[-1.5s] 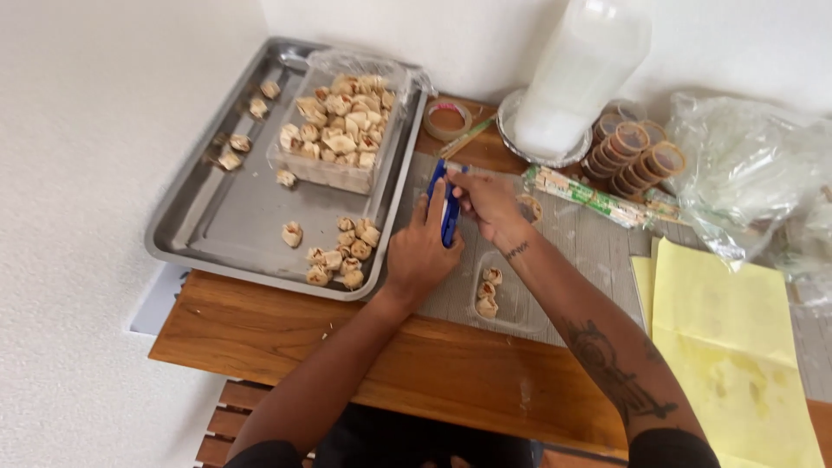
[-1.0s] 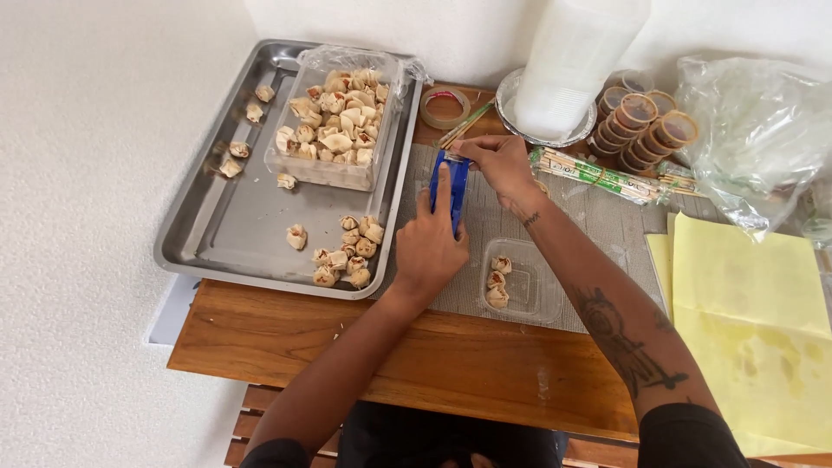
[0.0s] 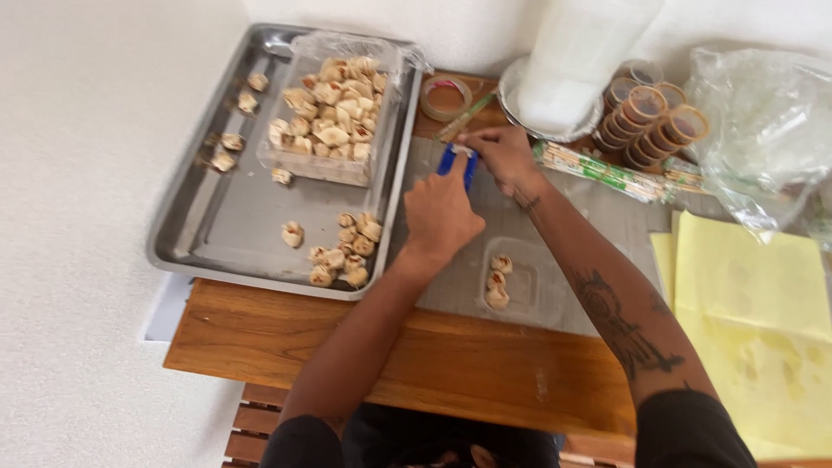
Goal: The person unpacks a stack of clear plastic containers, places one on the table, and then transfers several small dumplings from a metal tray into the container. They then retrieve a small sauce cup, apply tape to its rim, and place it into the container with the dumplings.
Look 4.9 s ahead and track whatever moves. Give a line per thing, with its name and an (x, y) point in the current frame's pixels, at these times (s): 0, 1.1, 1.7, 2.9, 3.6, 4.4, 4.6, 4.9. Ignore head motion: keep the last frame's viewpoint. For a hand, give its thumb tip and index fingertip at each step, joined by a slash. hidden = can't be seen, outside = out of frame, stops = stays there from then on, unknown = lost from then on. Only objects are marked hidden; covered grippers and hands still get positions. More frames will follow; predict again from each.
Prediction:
blue tape dispenser: (456, 169) (453, 85) (444, 89) stops
small brown sauce cup: hidden (542, 190) (514, 182) (508, 187) (517, 190) (516, 189) (514, 183) (515, 182)
left hand: (463, 210)/(461, 157) (464, 88)/(446, 48) (500, 152)/(520, 159) (510, 168)/(517, 162) (521, 180)/(529, 166) (517, 183)/(524, 148) (515, 176)/(520, 151) (515, 171)/(511, 163)
right hand: (465, 138)/(465, 139) (522, 206)/(558, 137) (500, 206)/(546, 134) (537, 186)/(521, 162) (525, 169)/(518, 164) (583, 158)/(560, 157) (563, 184)/(550, 184) (543, 184)/(523, 181)

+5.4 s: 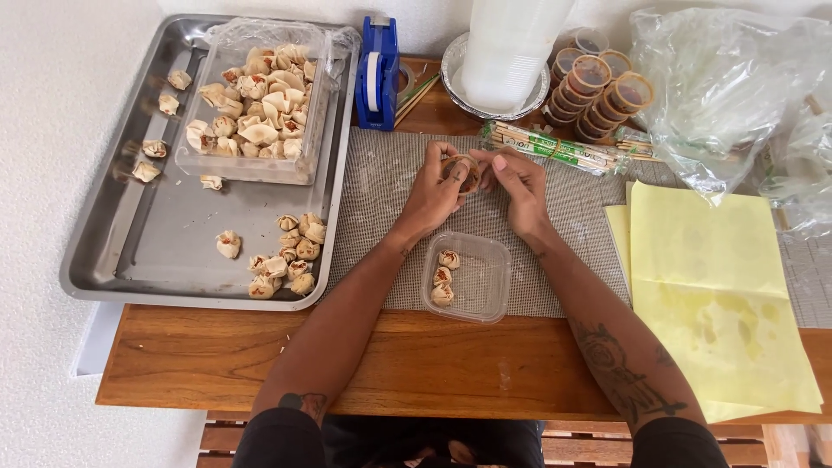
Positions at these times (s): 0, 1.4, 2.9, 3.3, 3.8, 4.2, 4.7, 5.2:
left hand: (462, 161)/(458, 152) (459, 160)/(455, 153) (463, 166)/(470, 164) (466, 175)/(467, 178) (475, 180)/(470, 179) (469, 178)/(467, 178) (468, 169)/(472, 162) (469, 159)/(472, 166)
right hand: (500, 158)/(474, 152) (511, 148)/(465, 149) (500, 151)/(469, 164) (468, 165)/(467, 167) (476, 168)/(474, 177) (488, 160)/(476, 190) (483, 160)/(476, 186) (485, 157)/(475, 183)

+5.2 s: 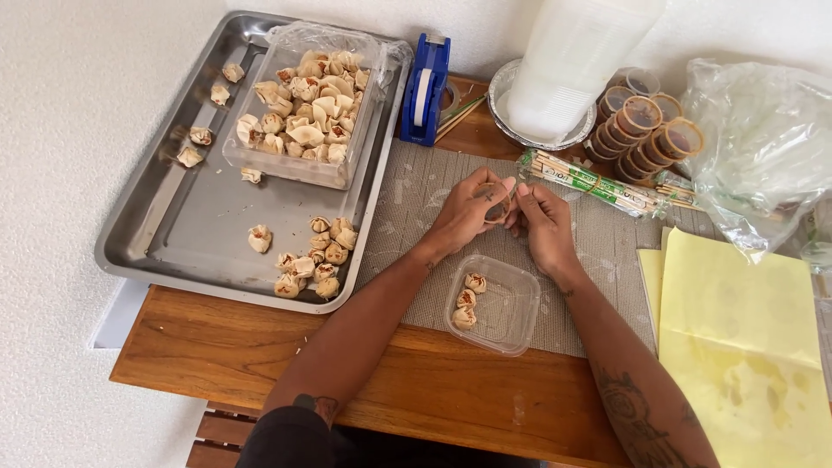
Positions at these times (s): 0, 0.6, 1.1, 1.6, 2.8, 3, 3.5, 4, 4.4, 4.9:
small brown sauce cup: (494, 204) (499, 195) (501, 255) (515, 273) (499, 314) (498, 303) hidden hidden hidden (495, 234)
small clear plastic container with dumplings: (494, 304) (494, 304) (494, 304) (494, 304) (485, 291) (490, 278) (483, 265) (491, 215) (490, 211) (484, 222)
left hand: (510, 185)/(511, 193) (510, 173)/(526, 132) (497, 219)/(504, 195) (510, 235)/(524, 208) (469, 368)/(492, 257) (474, 356)/(492, 241) (490, 270)/(491, 227) (492, 213)/(494, 173) (490, 205)/(498, 168) (477, 221)/(459, 204)
right hand: (525, 185)/(511, 209) (493, 222)/(523, 151) (479, 285)/(530, 209) (491, 294)/(539, 218) (482, 336)/(506, 266) (490, 319)/(514, 258) (489, 258)/(492, 225) (493, 199)/(495, 174) (495, 193)/(496, 171) (511, 199)/(511, 172)

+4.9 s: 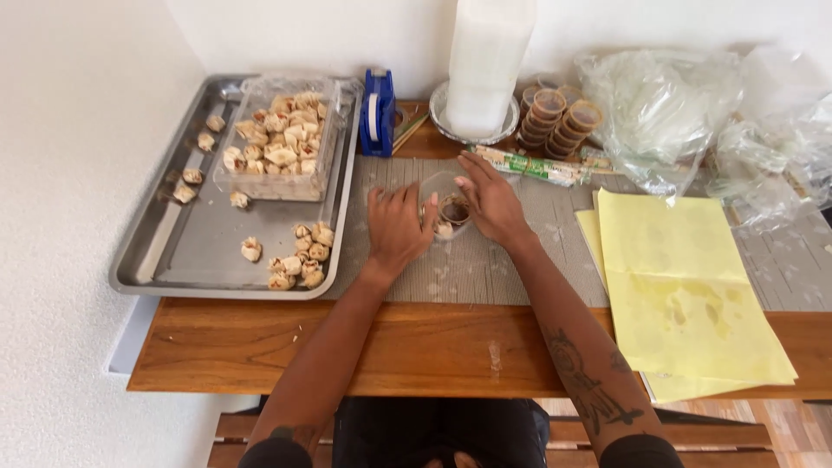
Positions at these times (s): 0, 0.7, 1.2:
small brown sauce cup: (454, 209) (455, 220) (456, 228)
small clear plastic container with dumplings: (447, 208) (439, 214) (449, 232)
left hand: (435, 199)/(420, 191) (435, 203)/(439, 173) (436, 228)/(431, 199)
right hand: (459, 176)/(457, 157) (434, 198)/(452, 176) (444, 223)/(452, 198)

